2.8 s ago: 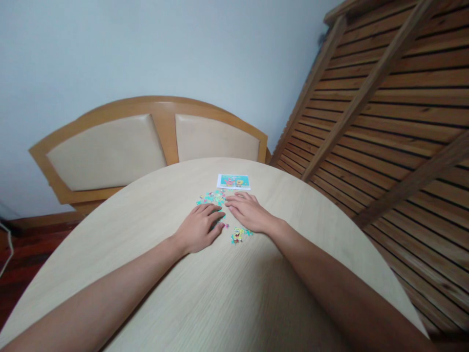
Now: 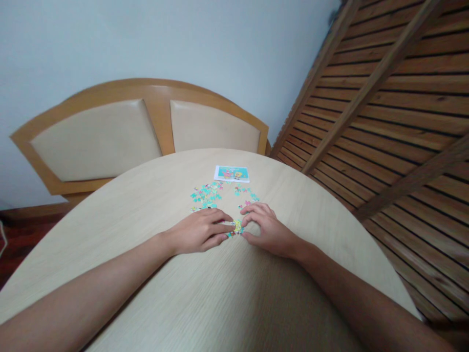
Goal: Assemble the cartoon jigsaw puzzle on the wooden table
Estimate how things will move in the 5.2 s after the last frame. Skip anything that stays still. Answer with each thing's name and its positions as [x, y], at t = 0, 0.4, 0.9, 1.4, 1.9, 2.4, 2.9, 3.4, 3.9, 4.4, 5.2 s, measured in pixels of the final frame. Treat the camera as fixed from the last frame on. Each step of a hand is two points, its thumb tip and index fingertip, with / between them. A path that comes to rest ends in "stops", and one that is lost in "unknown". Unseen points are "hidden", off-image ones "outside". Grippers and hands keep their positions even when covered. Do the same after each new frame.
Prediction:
teal jigsaw piece: hidden hidden [252, 239] [250, 233] [247, 232] [244, 233] [242, 234] [242, 233] [242, 233] [243, 233] [245, 232]
left hand: [226, 238]/[237, 232] [227, 237]/[237, 231] [232, 241]/[241, 233] [232, 248]/[240, 236] [232, 250]/[243, 236] [232, 250]/[245, 236] [232, 251]/[243, 236] [232, 248]/[244, 234] [201, 202]/[205, 197] [200, 203]/[205, 198] [207, 204]/[210, 203]
right hand: [244, 234]/[243, 229] [242, 234]/[240, 229] [256, 242]/[252, 234] [253, 235]/[250, 232] [249, 235]/[247, 230] [247, 236]/[245, 231] [245, 236]/[246, 234] [244, 235]/[246, 233] [244, 234]/[246, 233] [245, 235]/[247, 233] [248, 233]/[250, 231]

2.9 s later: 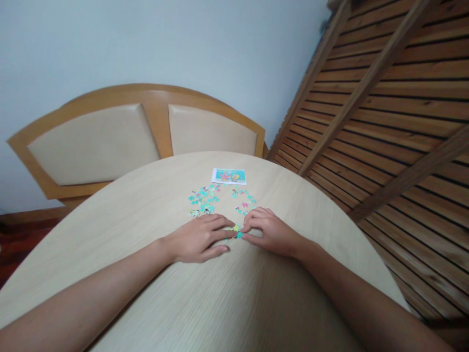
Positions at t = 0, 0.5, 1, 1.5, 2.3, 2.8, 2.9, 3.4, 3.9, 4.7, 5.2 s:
pink jigsaw piece: hidden hidden [221, 222] [221, 222] [221, 222] [221, 222] [221, 222] [221, 222] [224, 221] [225, 213] [225, 213]
left hand: [230, 251]/[240, 237] [229, 249]/[241, 235] [198, 204]/[203, 199] [198, 205]/[203, 200] [205, 206]/[208, 205] [205, 211]/[213, 205] [200, 210]/[212, 203] [204, 212]/[211, 200] [222, 229]/[225, 225] [212, 219]/[219, 215] [215, 222]/[221, 219]

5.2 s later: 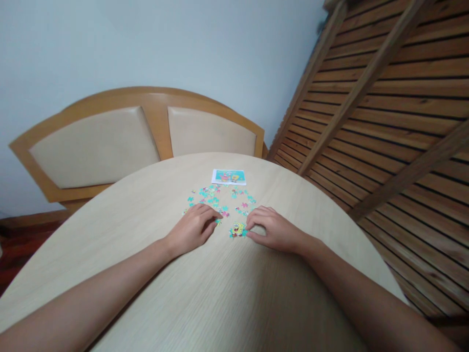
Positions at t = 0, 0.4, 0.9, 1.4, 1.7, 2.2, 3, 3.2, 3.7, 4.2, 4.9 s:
partly assembled SpongeBob puzzle section: [238, 231] [236, 234] [231, 237] stops
teal jigsaw piece: [244, 233] [243, 236] [239, 239] stops
yellow, white and teal jigsaw piece: [218, 221] [221, 226] [221, 227] [229, 230] stops
left hand: [215, 223]/[221, 219] [218, 229]/[226, 223] [222, 228]/[228, 228] [228, 230]/[233, 230] [228, 232]/[234, 231] [228, 232]/[230, 230] [228, 237]/[229, 237] [227, 237]/[229, 235] [224, 229]/[228, 220] [201, 204]/[202, 194] [210, 212]/[212, 198]
right hand: [247, 234]/[248, 232] [246, 237]/[247, 235] [241, 242]/[235, 233] [241, 242]/[232, 238] [241, 242]/[232, 238] [241, 242]/[232, 238] [241, 242]/[232, 239] [242, 239]/[235, 236] [249, 222]/[242, 217] [249, 223]/[242, 217] [255, 212]/[253, 199]

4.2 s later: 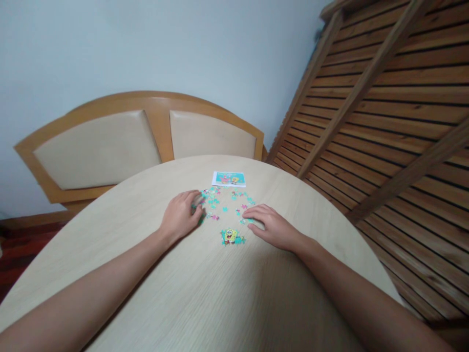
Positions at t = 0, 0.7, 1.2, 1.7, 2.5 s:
left hand: [201, 206]/[202, 196] [209, 213]/[212, 200] [217, 224]/[222, 205] [217, 224]/[227, 214] [227, 254]/[236, 250]
right hand: [248, 225]/[241, 219] [254, 214]/[252, 201] [254, 214]/[251, 201] [242, 229]/[234, 222] [244, 232]/[243, 228]

